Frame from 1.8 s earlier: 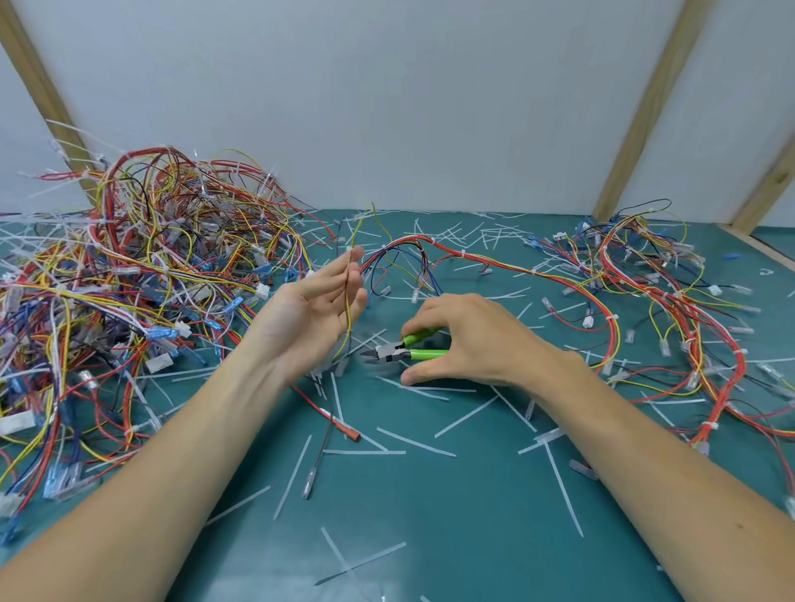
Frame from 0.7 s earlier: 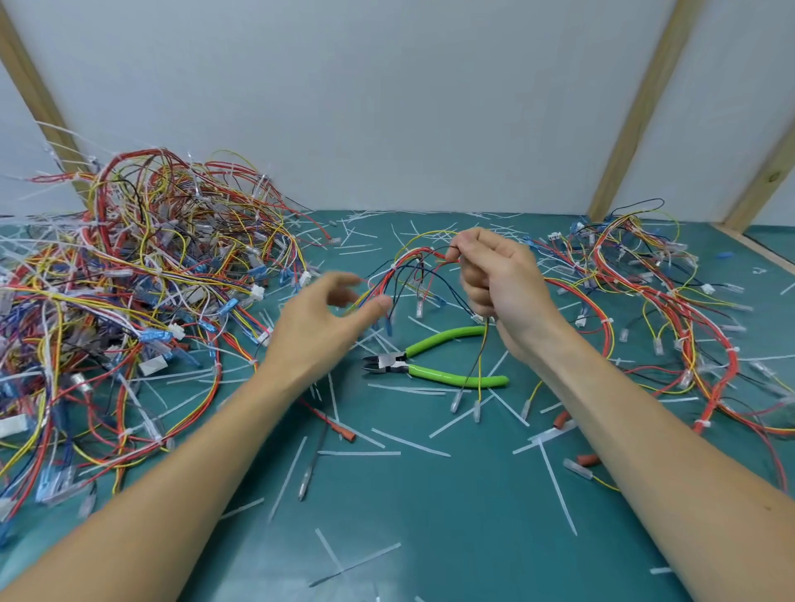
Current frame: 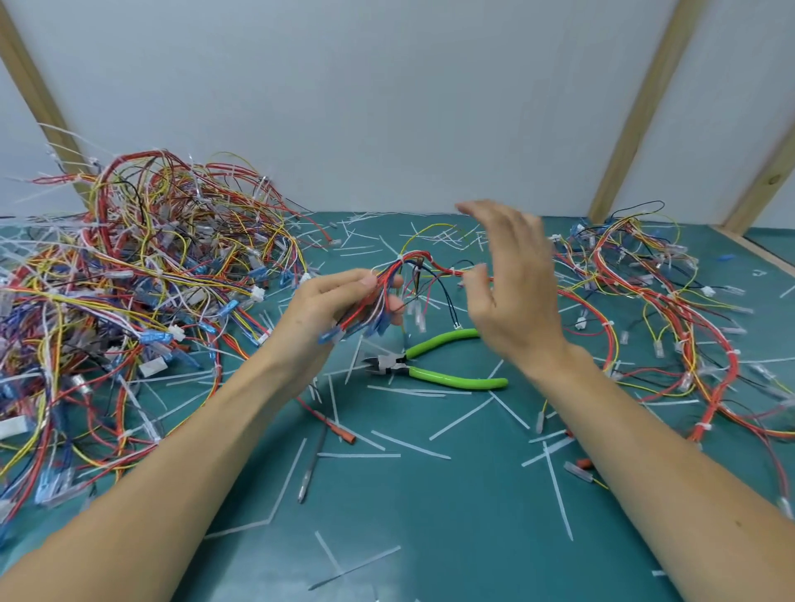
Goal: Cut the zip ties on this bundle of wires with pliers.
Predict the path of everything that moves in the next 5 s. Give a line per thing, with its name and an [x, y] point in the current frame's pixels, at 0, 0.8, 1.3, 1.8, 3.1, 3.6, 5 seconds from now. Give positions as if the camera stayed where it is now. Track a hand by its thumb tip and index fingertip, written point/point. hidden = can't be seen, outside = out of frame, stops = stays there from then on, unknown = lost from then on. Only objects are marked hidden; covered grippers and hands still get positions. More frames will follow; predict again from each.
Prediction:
green-handled cutting pliers: [409, 364] [409, 364] [409, 364] [409, 364] [409, 364] [418, 303] [417, 285]
red and yellow wire bundle: [447, 271] [463, 310] [437, 298] [426, 305] [369, 313] [359, 307] [369, 318]
left hand: [378, 281]/[398, 291] [383, 294]/[398, 286] [333, 257]/[345, 260] [368, 270]/[410, 308] [313, 265]/[319, 261] [299, 251]/[301, 245] [344, 263]/[344, 267]
right hand: [478, 265]/[464, 206] [453, 259]/[449, 275] [436, 287]/[422, 264] [417, 285]/[413, 264] [406, 302]/[420, 308] [433, 301]/[440, 315] [411, 296]/[433, 284]

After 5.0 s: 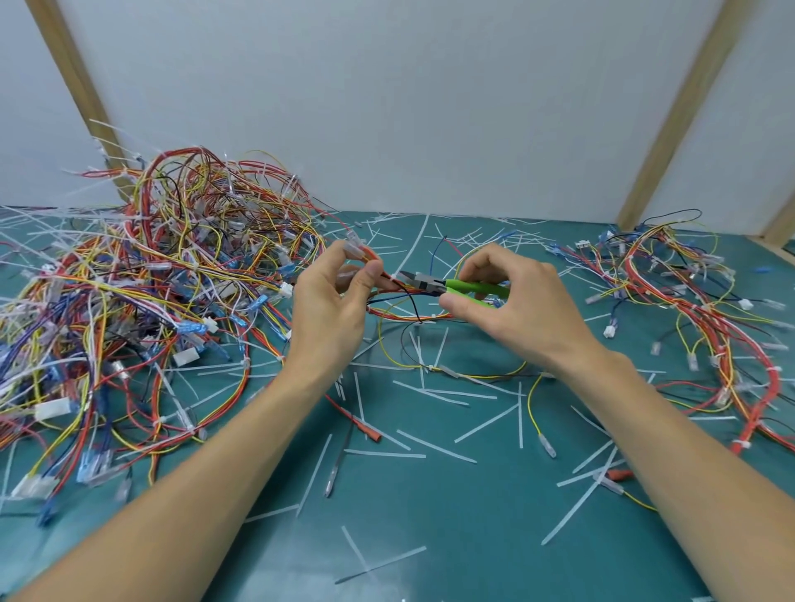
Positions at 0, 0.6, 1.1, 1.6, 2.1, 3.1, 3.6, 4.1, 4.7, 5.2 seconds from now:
green-handled cutting pliers: [447, 287] [446, 288] [447, 296] [449, 298] [412, 370] [420, 376] [416, 397] stops
red and yellow wire bundle: [397, 318] [398, 318] [399, 318] [398, 316] [382, 316] [381, 306] [414, 299] [423, 277] [447, 274] [476, 291]
left hand: [375, 262]/[375, 266] [380, 262]/[378, 266] [380, 269]/[377, 274] [367, 257]/[366, 266] [328, 244]/[334, 254] [294, 241]/[300, 247] [351, 241]/[357, 250] [333, 225]/[385, 252] [368, 304]/[412, 289] [444, 304]/[454, 301]
right hand: [441, 297]/[463, 287] [439, 299]/[464, 288] [439, 305]/[463, 306] [447, 309]/[452, 310] [405, 385]/[414, 363] [420, 390]/[426, 367] [450, 257]/[445, 246] [480, 237]/[467, 244] [519, 228]/[515, 230] [516, 249]/[511, 243]

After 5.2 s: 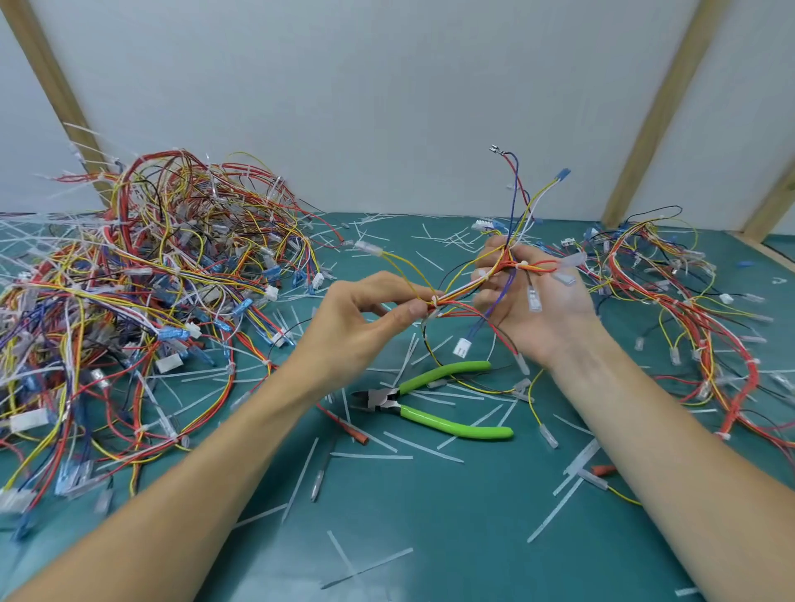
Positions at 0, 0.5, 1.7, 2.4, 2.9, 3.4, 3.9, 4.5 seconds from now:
red and yellow wire bundle: [460, 292] [445, 286] [358, 248] [349, 268] [405, 288] [478, 247] [476, 298] [523, 306]
left hand: [427, 304]/[438, 302] [441, 324]/[449, 328] [277, 228]/[299, 233] [302, 235]/[319, 246] [417, 295]/[424, 311] [400, 285]/[410, 281] [366, 311]/[374, 303] [397, 301]/[376, 303]
right hand: [499, 249]/[494, 243] [490, 235]/[474, 241] [482, 261]/[488, 276] [484, 255]/[482, 239] [420, 263]/[400, 292] [521, 205]/[503, 195] [486, 236]/[454, 233] [569, 220]/[524, 230]

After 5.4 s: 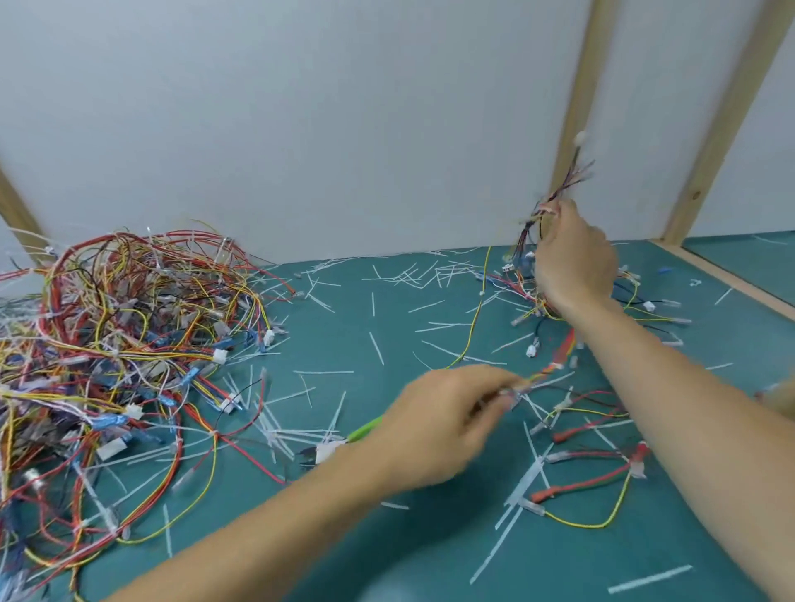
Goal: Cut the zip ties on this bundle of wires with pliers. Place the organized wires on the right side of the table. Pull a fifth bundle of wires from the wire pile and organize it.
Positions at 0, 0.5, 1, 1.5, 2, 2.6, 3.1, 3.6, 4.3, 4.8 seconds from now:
red and yellow wire bundle: [568, 344] [633, 353] [624, 295] [605, 284] [506, 305] stops
red and yellow wire bundle: hidden hidden hidden hidden hidden [140, 160] [261, 281] [177, 269] [107, 223] [340, 294]
right hand: [565, 234]/[560, 215] [590, 291]/[626, 239] [512, 263]/[516, 260] [533, 270]/[571, 258] [423, 314]/[433, 293] [432, 313]/[428, 312] [383, 315]/[369, 311] [148, 303]/[159, 265] [133, 190]/[147, 215] [304, 157]/[297, 177]

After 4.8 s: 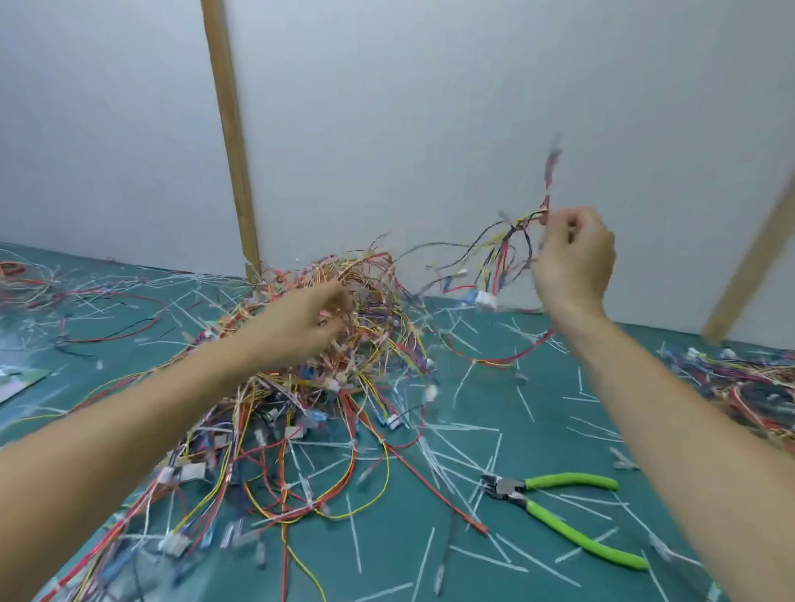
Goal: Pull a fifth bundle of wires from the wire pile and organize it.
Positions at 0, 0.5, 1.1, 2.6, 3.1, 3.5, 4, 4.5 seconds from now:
red and yellow wire bundle: [528, 349] [550, 390] [546, 390] [689, 463] [633, 446] [597, 422] [557, 401] [625, 441]
left hand: [340, 322]/[353, 316] [367, 363]/[371, 338] [358, 321]/[354, 320] [506, 393]/[512, 388] [448, 406]/[453, 415] [508, 426]/[496, 422] [521, 380]/[506, 389] [508, 411]/[505, 396]
right hand: [529, 223]/[516, 238] [572, 275]/[559, 285] [542, 274]/[530, 287] [695, 336]/[694, 335] [648, 335]/[628, 336] [629, 358]/[621, 349] [552, 385]/[571, 335] [517, 406]/[513, 407]

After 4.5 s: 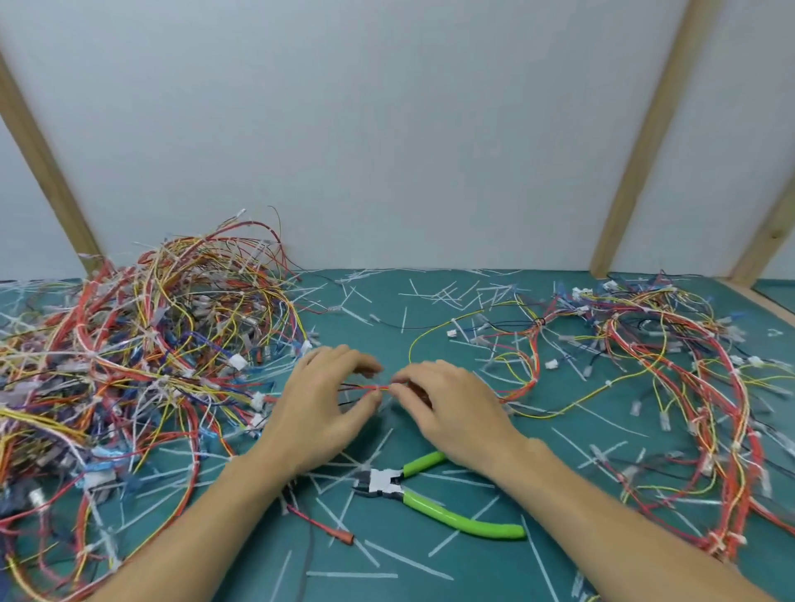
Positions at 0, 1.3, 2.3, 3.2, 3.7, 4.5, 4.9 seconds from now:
red and yellow wire bundle: [503, 398] [421, 352] [414, 377] [412, 360] [408, 370] [418, 360] [418, 353]
left hand: [381, 390]/[380, 373] [335, 358]/[338, 362] [378, 369]/[379, 368] [311, 345]/[320, 346] [358, 360]/[366, 342] [365, 362]/[363, 364] [343, 356]/[347, 363]
right hand: [392, 381]/[393, 382] [436, 353]/[436, 369] [397, 377]/[398, 376] [410, 367]/[416, 373] [411, 369]/[416, 378] [415, 369]/[419, 351] [425, 354]/[429, 356]

